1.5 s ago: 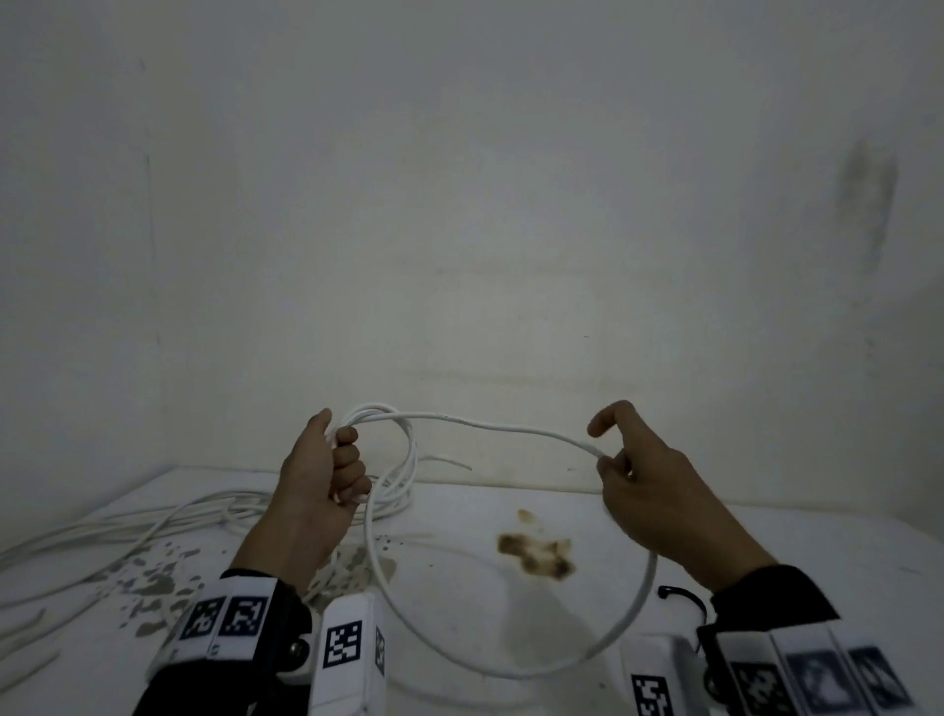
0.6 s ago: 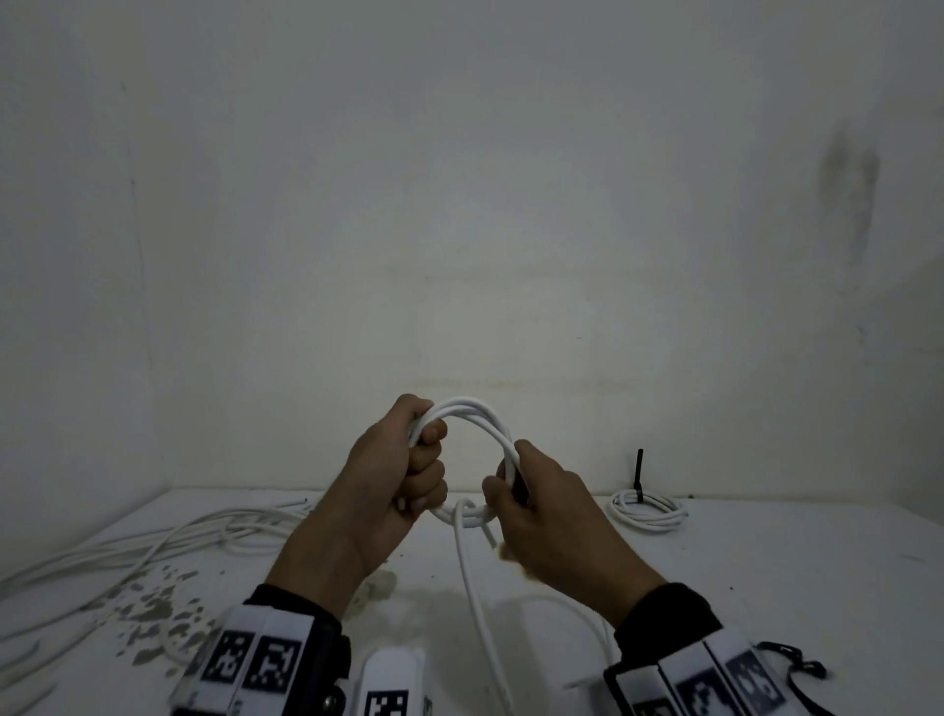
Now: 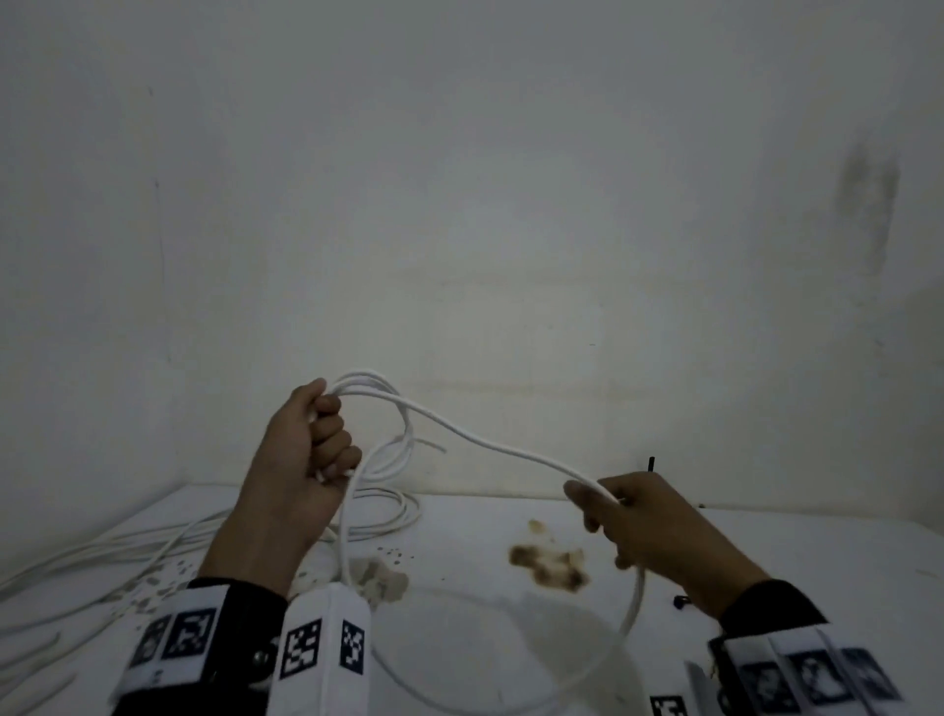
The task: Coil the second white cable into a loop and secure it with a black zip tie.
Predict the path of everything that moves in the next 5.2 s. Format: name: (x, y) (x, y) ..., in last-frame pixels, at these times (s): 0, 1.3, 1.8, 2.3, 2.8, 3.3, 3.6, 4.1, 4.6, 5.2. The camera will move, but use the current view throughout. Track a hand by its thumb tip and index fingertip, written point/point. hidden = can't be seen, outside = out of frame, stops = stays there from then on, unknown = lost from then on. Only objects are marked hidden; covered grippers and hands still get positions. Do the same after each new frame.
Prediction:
white cable: (386, 435) (374, 415) (399, 429) (442, 469) (497, 509) (467, 496) (463, 492) (506, 532) (464, 478) (506, 485)
left hand: (327, 384)/(324, 412) (323, 397)/(315, 417) (351, 401)/(359, 414) (413, 406)/(440, 419) (509, 445)/(535, 489) (483, 415)/(466, 470) (465, 405)/(462, 474) (504, 433)/(474, 500) (430, 400)/(422, 460) (471, 418)/(449, 472)
right hand: (567, 477)/(599, 533) (509, 533)/(502, 513) (461, 572)/(473, 540) (461, 488)/(460, 498) (506, 458)/(515, 466) (542, 433)/(489, 482) (565, 431)/(536, 453) (617, 393)/(585, 414) (539, 461)/(515, 451) (519, 482)/(556, 434)

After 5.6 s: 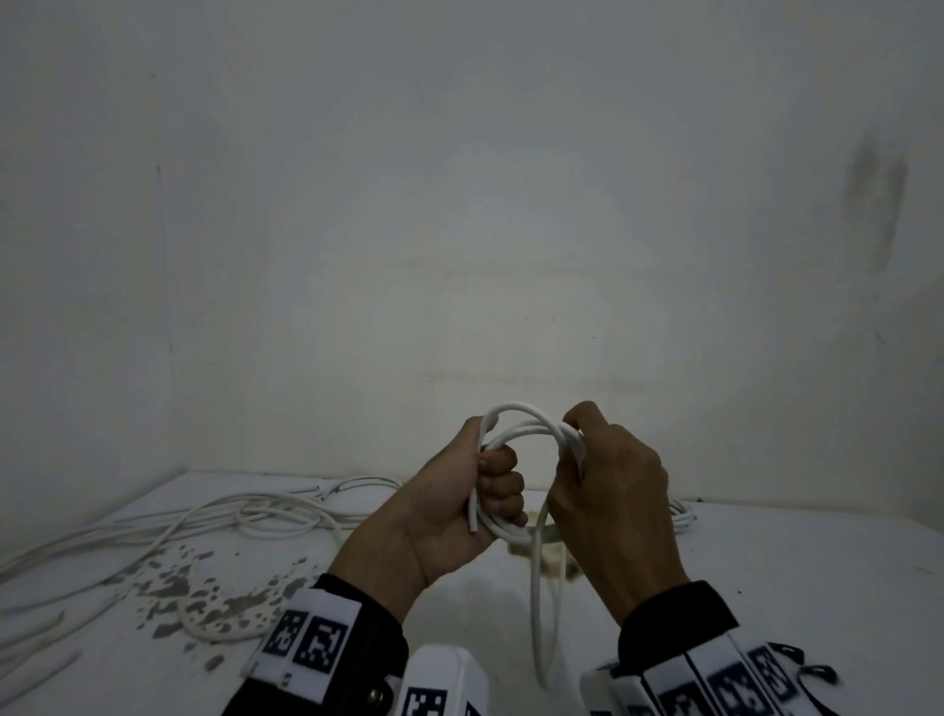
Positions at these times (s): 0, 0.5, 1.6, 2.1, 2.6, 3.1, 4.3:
white cable: (528, 475) (528, 470) (465, 487) (409, 481) (420, 477) (423, 480) (457, 482)
left hand: (493, 415)/(480, 471) (485, 415)/(470, 462) (427, 399)/(409, 458) (387, 410)/(360, 461) (410, 412)/(368, 463) (401, 423)/(373, 471) (418, 436)/(431, 458)
right hand: (562, 442)/(563, 442) (542, 451)/(544, 453) (551, 455)/(630, 492) (558, 433)/(630, 460) (585, 420)/(641, 438) (607, 416)/(663, 437) (511, 440)/(504, 473)

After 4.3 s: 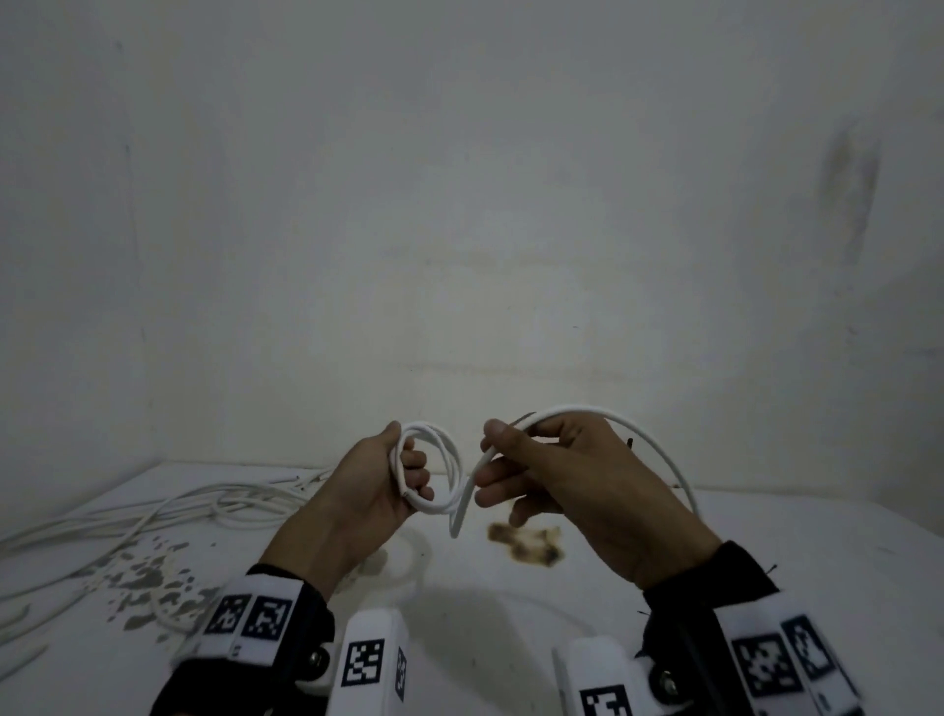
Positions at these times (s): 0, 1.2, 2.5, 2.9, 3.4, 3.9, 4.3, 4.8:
white cable: (435, 469) (477, 483) (454, 470) (472, 467) (405, 463) (375, 466) (483, 463) (480, 473)
left hand: (397, 424)/(410, 446) (450, 400)/(443, 458) (412, 412)/(413, 453) (423, 387)/(422, 452) (365, 391)/(357, 452) (339, 415)/(338, 454) (469, 388)/(460, 440) (465, 402)/(448, 446)
right hand: (488, 426)/(481, 459) (551, 436)/(591, 485) (471, 460)/(461, 473) (460, 496)/(490, 489) (505, 490)/(491, 430) (495, 483)/(465, 477) (491, 451)/(510, 464) (513, 458)/(515, 470)

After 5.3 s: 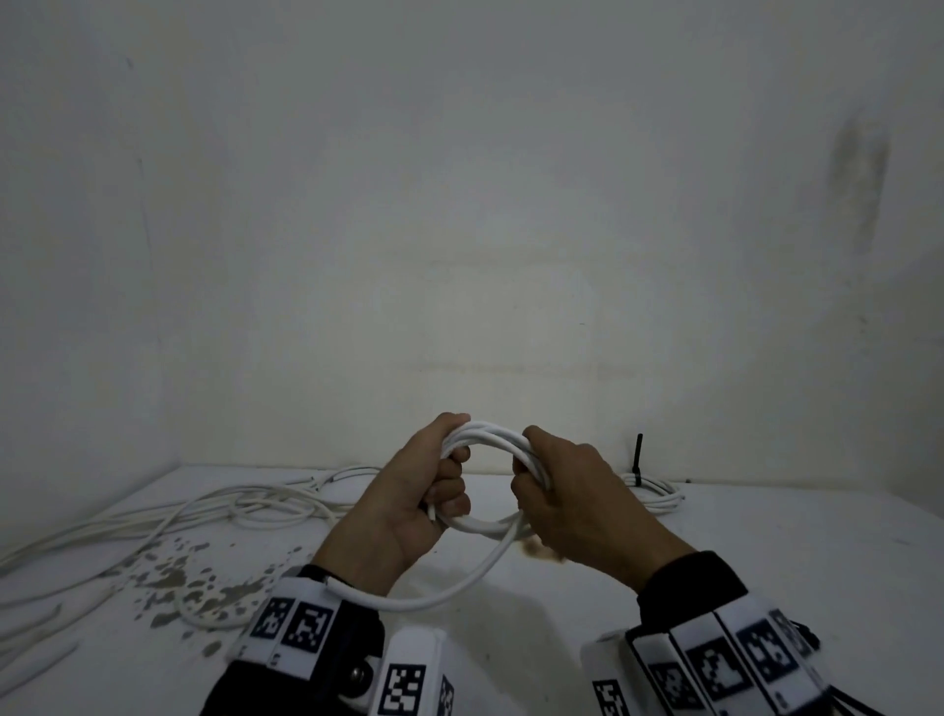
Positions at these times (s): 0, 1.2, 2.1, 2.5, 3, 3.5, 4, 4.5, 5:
white cable: (487, 480) (460, 443) (499, 503) (512, 512) (520, 507) (527, 530) (547, 484) (554, 485) (533, 501)
left hand: (467, 415)/(459, 455) (448, 392)/(465, 422) (467, 376)/(512, 480) (467, 377)/(505, 485) (491, 393)/(495, 475) (531, 414)/(518, 492) (513, 410)/(506, 473) (526, 419)/(539, 461) (491, 445)/(515, 481)
right hand: (517, 466)/(523, 470) (450, 498)/(493, 479) (490, 423)/(489, 409) (496, 435)/(492, 450) (512, 433)/(511, 449) (524, 437)/(519, 490) (565, 403)/(574, 428) (568, 403)/(574, 418) (540, 424)/(551, 447)

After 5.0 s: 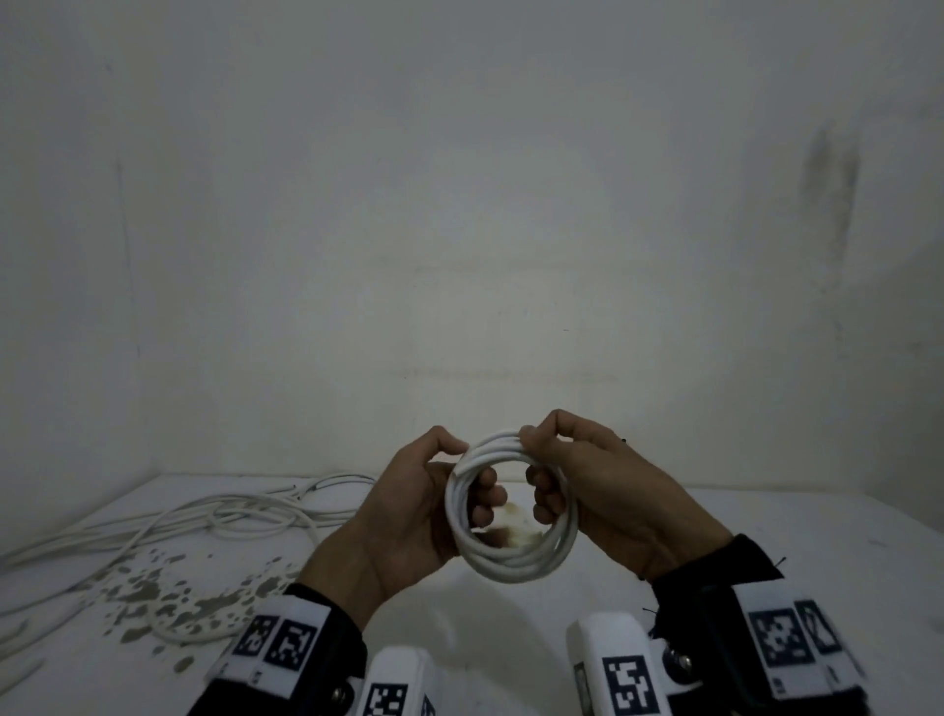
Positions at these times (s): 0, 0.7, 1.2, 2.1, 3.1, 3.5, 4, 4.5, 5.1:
white cable: (510, 508) (491, 524) (493, 543) (628, 599) (715, 586) (730, 583) (717, 573) (591, 559) (443, 511)
black zip tie: hidden hidden hidden (814, 689) (837, 674) (861, 654) (780, 512) (590, 489) (473, 454)
left hand: (469, 452)/(492, 488) (469, 453)/(462, 482) (475, 471)/(470, 502) (605, 524)/(624, 570) (683, 509)/(704, 554) (697, 506)/(723, 554) (686, 498)/(703, 539) (581, 480)/(576, 515) (443, 442)/(461, 446)
right hand: (518, 430)/(529, 454) (496, 447)/(497, 469) (499, 467)/(495, 483) (796, 664)/(811, 671) (804, 657)/(821, 665) (801, 625)/(824, 623) (764, 535)/(781, 526) (594, 519)/(591, 511) (466, 456)/(474, 455)

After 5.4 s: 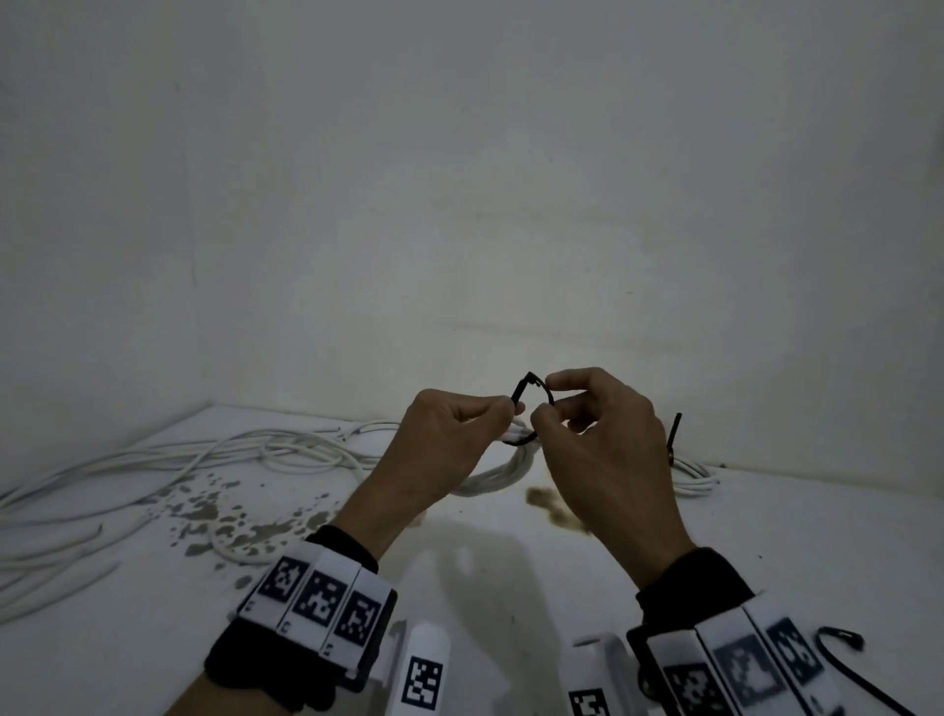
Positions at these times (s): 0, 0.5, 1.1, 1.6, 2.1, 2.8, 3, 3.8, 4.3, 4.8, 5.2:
white cable: (494, 461) (497, 465) (497, 466) (508, 477) (485, 464) (536, 485) (499, 471) (519, 477) (515, 477) (551, 488) (640, 510)
black zip tie: (531, 402) (533, 419) (519, 460) (547, 431) (500, 422) (563, 425) (510, 424) (541, 431) (526, 421) (544, 415) (643, 442)
left hand: (508, 405)/(526, 411) (524, 414)/(541, 414) (524, 420)/(539, 431) (532, 386)/(551, 420) (480, 381)/(467, 444) (525, 411)/(504, 474) (486, 389)/(476, 453) (504, 400)/(485, 463) (490, 397)/(490, 436) (519, 419)/(558, 452) (598, 488)/(604, 487)
right hand: (544, 400)/(548, 379) (548, 410)/(534, 385) (533, 433)/(532, 435) (556, 384)/(570, 403) (515, 438)/(527, 437) (600, 359)/(605, 380) (517, 417)/(524, 421) (564, 372)/(575, 397) (543, 356)/(550, 390) (585, 495)/(589, 468) (666, 523)/(661, 517)

